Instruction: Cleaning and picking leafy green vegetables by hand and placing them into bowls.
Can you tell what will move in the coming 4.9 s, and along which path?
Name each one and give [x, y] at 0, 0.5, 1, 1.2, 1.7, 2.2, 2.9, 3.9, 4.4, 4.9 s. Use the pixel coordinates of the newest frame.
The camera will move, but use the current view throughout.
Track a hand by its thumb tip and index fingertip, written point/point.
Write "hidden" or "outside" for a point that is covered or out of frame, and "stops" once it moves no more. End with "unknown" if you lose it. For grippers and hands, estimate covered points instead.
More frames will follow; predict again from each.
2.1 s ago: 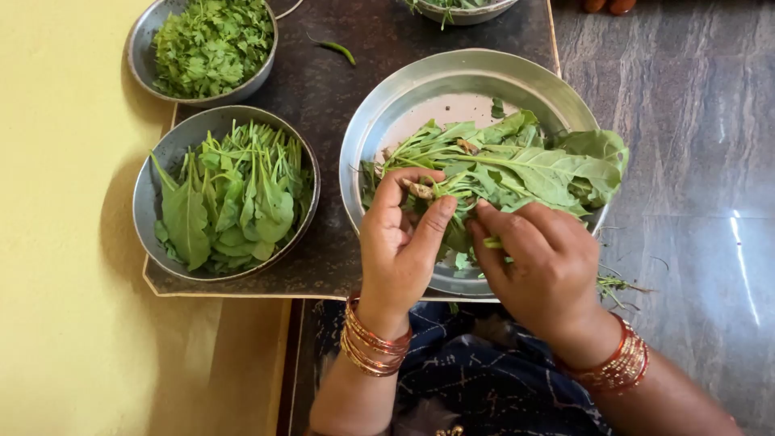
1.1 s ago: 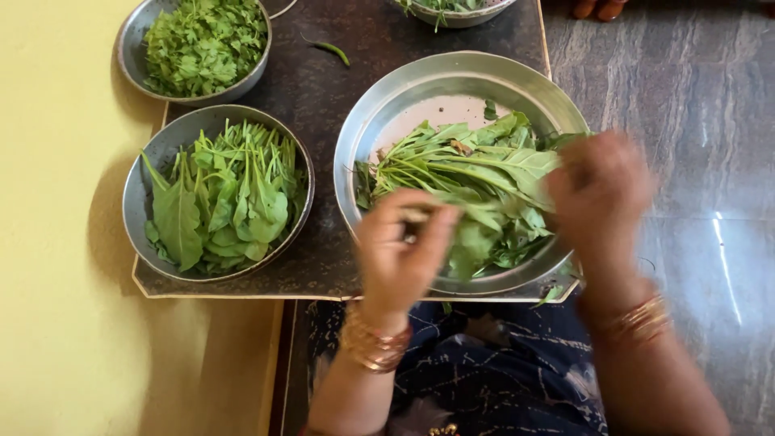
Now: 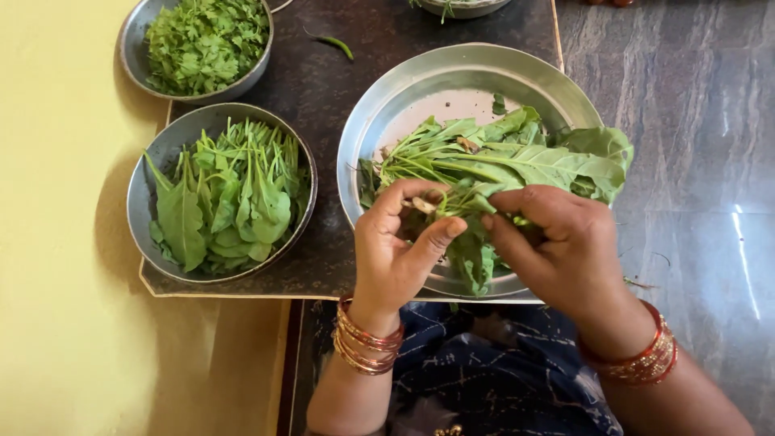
small spinach bunch with roots: [463, 218] [465, 218] [475, 228] [457, 214] [452, 208] [463, 213] [459, 205] [467, 207] [441, 204] [451, 200]
handful of plucked spinach leaves: [521, 223] [517, 244] [506, 219] [582, 170] [524, 220] [539, 204] [570, 220] [520, 223] [616, 183] [490, 238]
left hand: [462, 223]/[446, 194] [470, 215]/[455, 191] [480, 227]/[477, 201] [438, 199]/[437, 190] [436, 190]/[418, 187] [459, 200]/[441, 185] [444, 192]/[428, 179] [460, 190]/[432, 181] [418, 177]/[408, 181] [441, 180]/[417, 182]
right hand: [489, 219]/[496, 205] [486, 222]/[485, 204] [492, 216]/[501, 206] [584, 155]/[586, 153] [489, 217]/[486, 203] [497, 210]/[502, 209] [523, 218]/[521, 211] [515, 229]/[501, 218] [636, 149]/[630, 157] [458, 244]/[464, 220]

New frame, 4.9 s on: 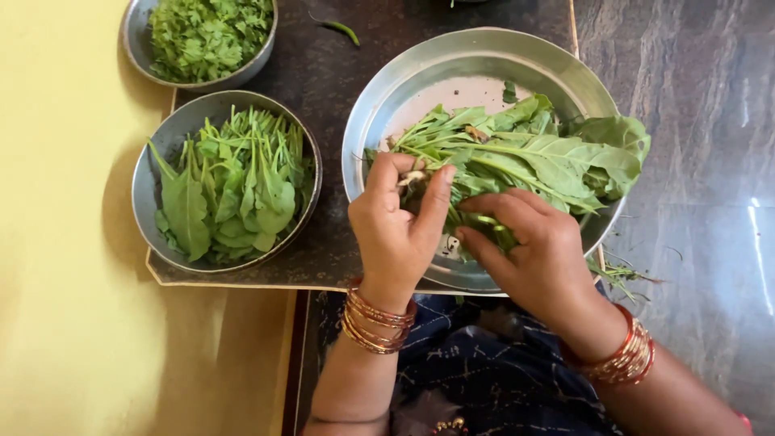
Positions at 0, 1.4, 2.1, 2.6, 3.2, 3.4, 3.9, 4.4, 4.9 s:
small spinach bunch with roots: [458, 188] [480, 207] [444, 186] [416, 180] [427, 186] [436, 186] [428, 187] [455, 190] [493, 204]
handful of plucked spinach leaves: [496, 228] [508, 213] [495, 231] [529, 222] [489, 246] [501, 248] [546, 238] [558, 225] [585, 209]
left hand: [448, 167]/[422, 169] [479, 194]/[458, 176] [427, 172]/[413, 163] [384, 160]/[372, 155] [399, 166]/[392, 164] [409, 170]/[405, 163] [396, 172]/[390, 170] [431, 187]/[426, 173] [475, 207]/[459, 167]
right hand: [463, 233]/[470, 208] [500, 222]/[502, 224] [479, 229]/[475, 218] [530, 207]/[515, 200] [462, 230]/[462, 212] [480, 238]/[471, 221] [518, 215]/[515, 193] [500, 219]/[518, 178] [538, 197]/[542, 187]

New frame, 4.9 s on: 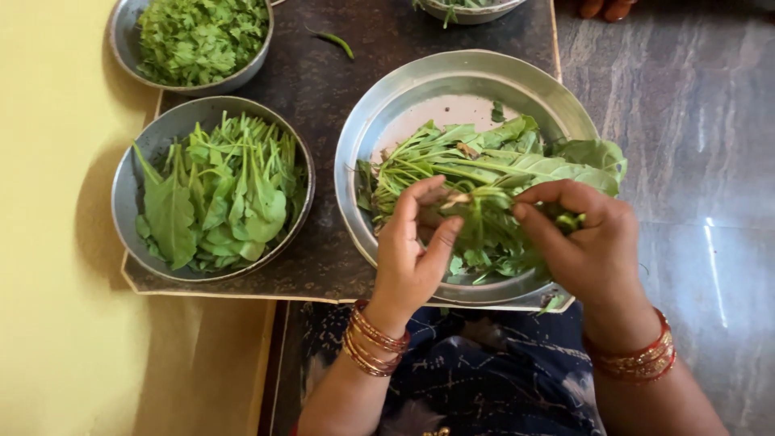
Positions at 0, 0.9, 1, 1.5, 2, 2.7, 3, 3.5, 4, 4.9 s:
small spinach bunch with roots: [478, 216] [509, 239] [508, 239] [503, 237] [498, 235] [501, 220] [522, 216] [530, 217] [514, 220] [473, 172]
handful of plucked spinach leaves: [564, 222] [417, 160] [359, 163] [220, 178] [220, 178] [220, 178] hidden hidden hidden hidden
left hand: [461, 219]/[446, 180] [495, 244]/[500, 221] [510, 257]/[514, 230] [518, 259]/[519, 250] [490, 235]/[484, 224] [478, 228]/[470, 204] [502, 233]/[489, 212] [499, 231]/[489, 208] [481, 235]/[470, 220] [458, 197]/[447, 193]
right hand: [520, 209]/[524, 200] [351, 102]/[341, 106] [281, 112]/[274, 117] [226, 166]/[213, 159] [342, 122]/[321, 88] [584, 218]/[569, 209] [554, 227]/[568, 217] [536, 257]/[559, 254] [519, 274]/[547, 261] [474, 352]/[469, 335]

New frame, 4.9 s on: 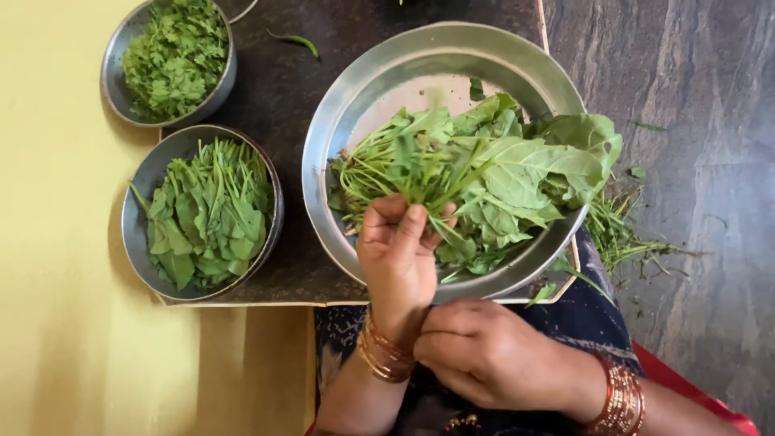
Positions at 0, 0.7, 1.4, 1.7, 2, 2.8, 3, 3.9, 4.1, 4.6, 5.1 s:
small spinach bunch with roots: [430, 182] [469, 224] [467, 226] [470, 226] [478, 232] [470, 233] [473, 235] [429, 220] [465, 234] [486, 243] [486, 249]
few small spinach leaves: hidden hidden hidden hidden hidden hidden hidden hidden [612, 197] [537, 237] hidden
left hand: [414, 210]/[406, 206] [435, 236]/[434, 221] [440, 232]/[436, 217] [443, 234]/[442, 224] [451, 236]/[447, 227] [443, 232]/[442, 225] [447, 228]/[448, 220] [395, 212]/[393, 203] [436, 232]/[429, 220] [465, 248]/[463, 229] [462, 251]/[471, 239]
right hand: [430, 367]/[420, 352] [523, 234]/[531, 216] [487, 271]/[490, 259] [487, 274]/[514, 230] [483, 263]/[502, 246] [479, 266]/[487, 252] [481, 271]/[485, 249] [530, 240]/[531, 240] [620, 178]/[610, 173] [505, 256]/[507, 226] [508, 236]/[498, 229]

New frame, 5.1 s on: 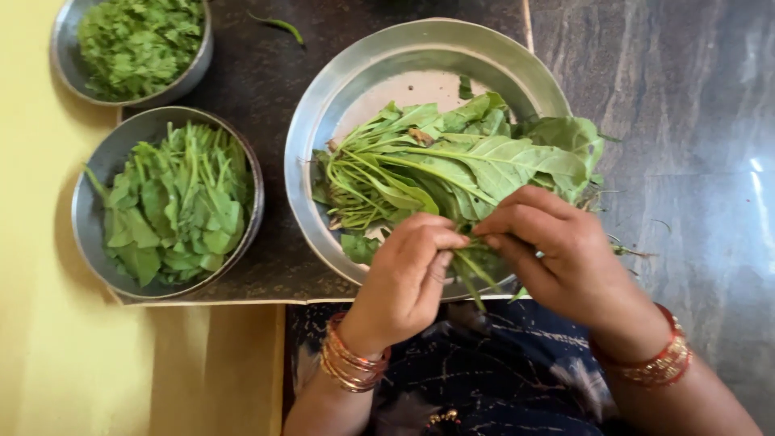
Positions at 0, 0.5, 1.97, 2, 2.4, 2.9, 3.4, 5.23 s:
small spinach bunch with roots: [472, 252] [456, 255] [441, 236] [447, 233] [472, 252] [456, 256] [754, 219] hidden
few small spinach leaves: hidden hidden [469, 166] [455, 166] [198, 145] hidden hidden hidden
left hand: [446, 254]/[458, 241] [457, 266]/[450, 240] [441, 244]/[426, 222] [447, 245]/[432, 223] [468, 262]/[471, 240] [439, 270]/[415, 255] [358, 216]/[347, 190] [410, 189]/[417, 161]
right hand: [494, 239]/[485, 231] [482, 255]/[468, 242] [467, 147]/[442, 139] [453, 143]/[428, 133] [196, 143]/[186, 102] [471, 288]/[458, 195] [736, 234]/[762, 205] unknown

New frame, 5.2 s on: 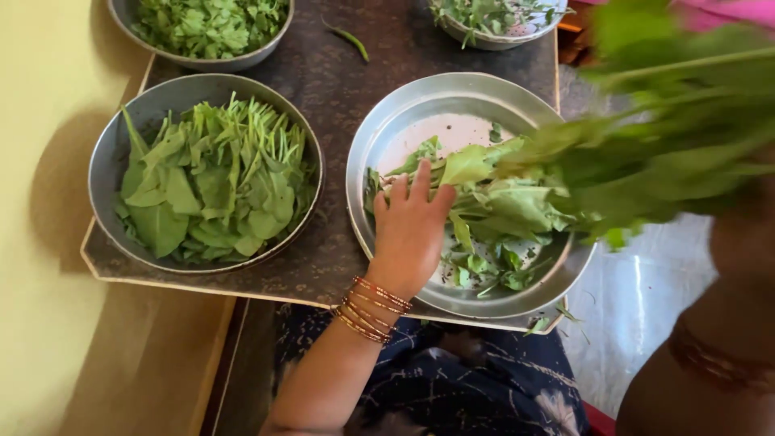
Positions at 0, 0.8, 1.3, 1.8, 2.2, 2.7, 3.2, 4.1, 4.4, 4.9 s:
large spinach bunch with roots: hidden [540, 166] [461, 171] [374, 132] [404, 114] [429, 176] [387, 115] [473, 183] [472, 197] [477, 199]
left hand: [435, 215]/[448, 191] [577, 152]/[577, 71] [533, 180]/[507, 113] [454, 106]/[426, 43] [478, 122]/[458, 34] [499, 156]/[457, 76] [448, 88]/[412, 12] [504, 184]/[477, 131] [522, 201]/[486, 157] [505, 204]/[476, 151]

